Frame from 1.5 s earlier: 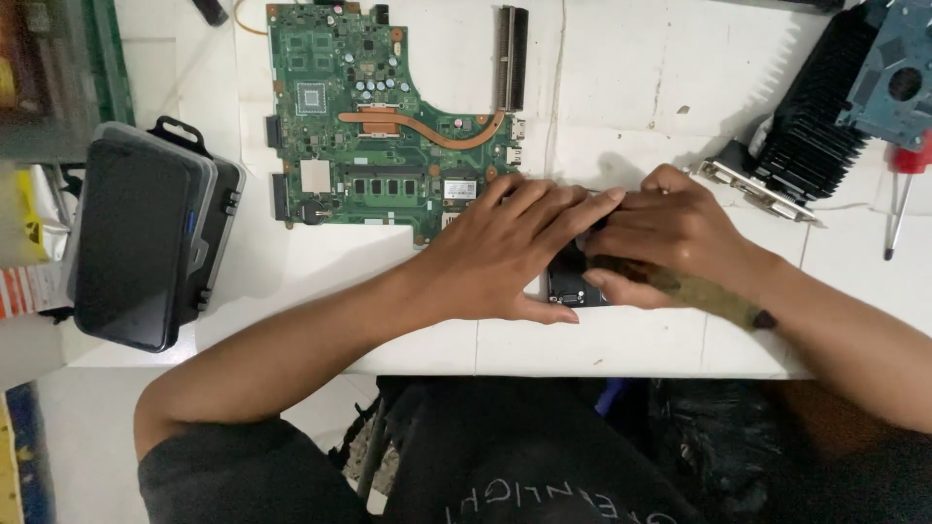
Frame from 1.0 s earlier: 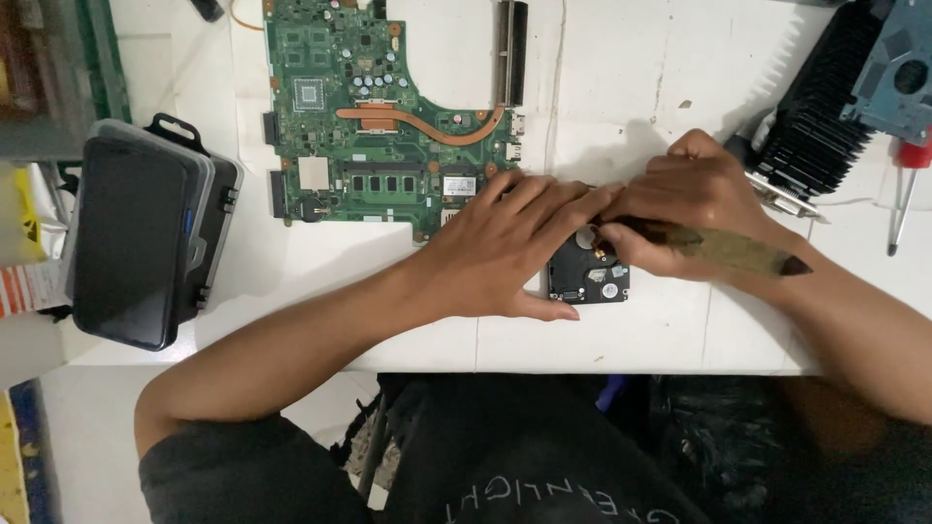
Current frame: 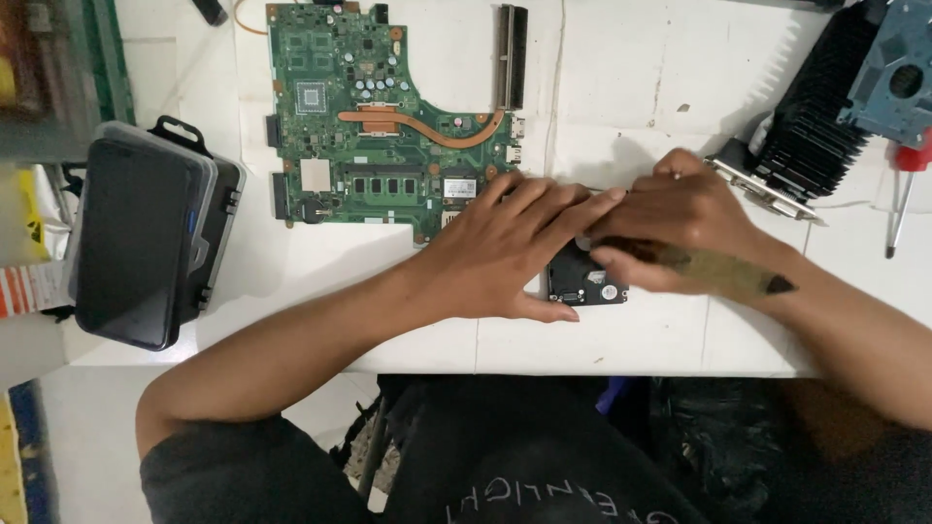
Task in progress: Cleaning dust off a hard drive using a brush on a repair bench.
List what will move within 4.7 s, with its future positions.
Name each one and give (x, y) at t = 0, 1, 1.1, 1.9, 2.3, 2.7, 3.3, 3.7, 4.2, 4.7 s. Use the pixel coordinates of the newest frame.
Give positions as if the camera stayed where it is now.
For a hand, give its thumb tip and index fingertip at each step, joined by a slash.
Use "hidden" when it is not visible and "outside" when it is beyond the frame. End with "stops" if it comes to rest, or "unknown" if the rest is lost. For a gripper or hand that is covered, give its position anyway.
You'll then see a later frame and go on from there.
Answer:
wooden-handled paintbrush: (690, 262) (686, 270) (698, 255) (686, 269) (683, 276) stops
left hand: (577, 321)/(610, 195) (578, 322)/(611, 194) (579, 320)/(607, 195) (578, 321)/(608, 195) (579, 319)/(609, 194) (579, 318)/(595, 205) stops

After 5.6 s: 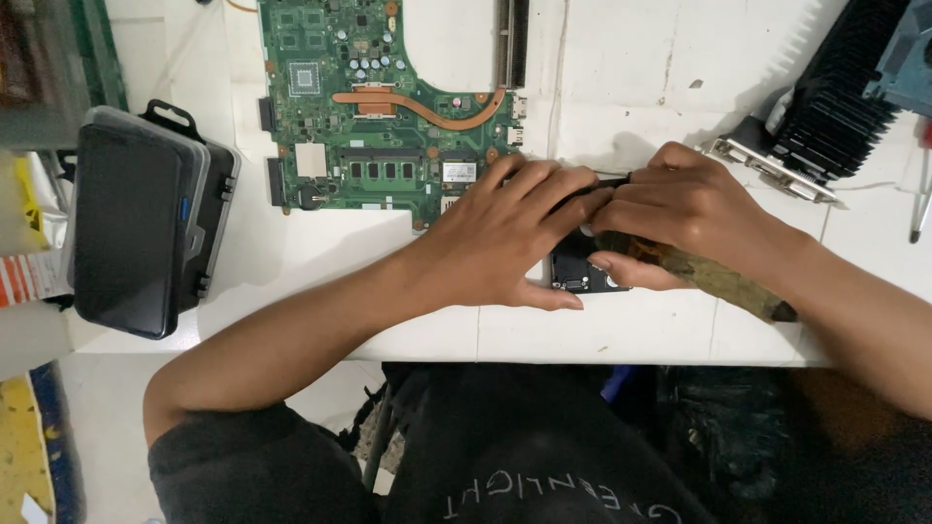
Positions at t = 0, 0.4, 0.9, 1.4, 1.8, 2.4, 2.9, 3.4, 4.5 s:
left hand: (582, 308)/(597, 194) (582, 307)/(597, 195) (582, 307)/(594, 195) (581, 308)/(596, 198) (582, 308)/(595, 198) (581, 308)/(593, 200) (580, 307)/(595, 196) (582, 311)/(614, 175) (578, 311)/(617, 179)
right hand: (591, 253)/(601, 227) (591, 250)/(600, 229) (590, 251)/(601, 231) (588, 253)/(599, 231) (590, 254)/(598, 231) (589, 254)/(596, 230) (588, 253)/(599, 231) (598, 231)/(603, 226) (588, 242)/(598, 221)

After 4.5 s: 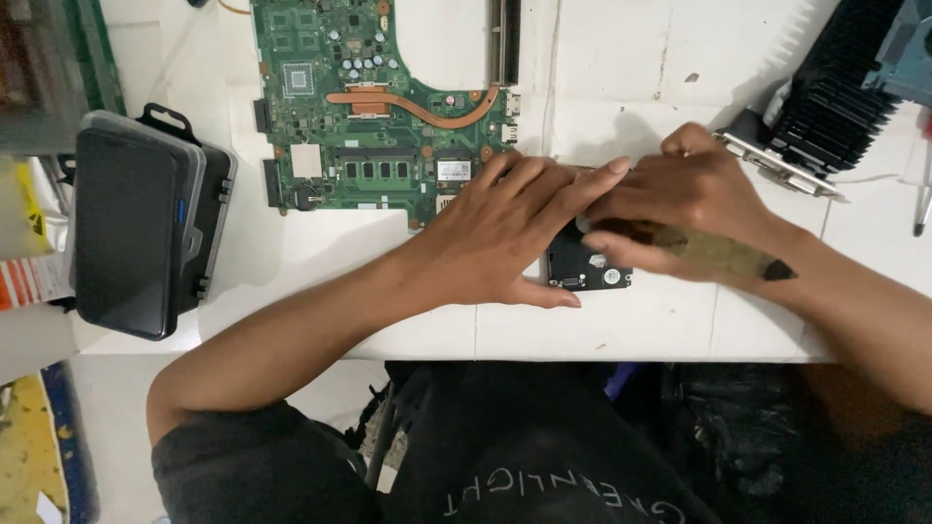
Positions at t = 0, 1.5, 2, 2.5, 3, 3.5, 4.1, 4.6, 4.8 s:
wooden-handled paintbrush: (690, 247) (716, 206) (677, 266) (711, 211) (663, 277) (708, 208) (700, 223) (673, 262) (702, 217)
right hand: (584, 237)/(595, 216) (610, 194)/(630, 201) (584, 249)/(587, 229) (609, 203)/(621, 205) (580, 259)/(586, 242) (607, 205)/(614, 203) (607, 208)/(628, 218) (595, 227)/(606, 234) (608, 200)/(629, 212)

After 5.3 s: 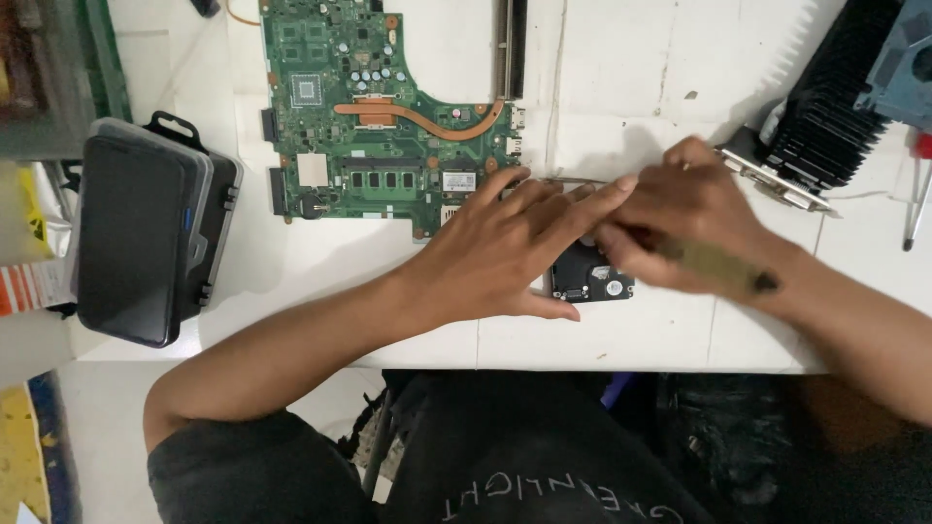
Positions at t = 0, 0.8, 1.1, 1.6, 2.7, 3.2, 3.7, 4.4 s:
wooden-handled paintbrush: (687, 253) (678, 279) (691, 255) (680, 277) stops
right hand: (606, 230)/(615, 237) (591, 251)/(593, 243) (600, 235)/(600, 234) (592, 247)/(591, 237) (592, 250)/(598, 241) stops

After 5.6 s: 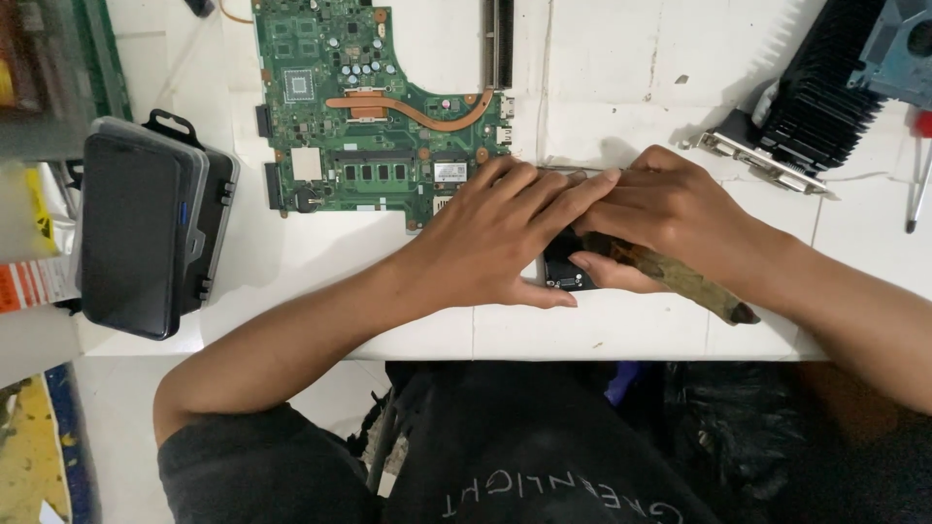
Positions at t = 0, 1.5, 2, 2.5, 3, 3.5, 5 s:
left hand: (578, 307)/(608, 177) (578, 305)/(607, 179) (579, 304)/(608, 178) (579, 305)/(591, 186) (579, 302)/(603, 184) (576, 305)/(588, 188) (579, 305)/(610, 180)

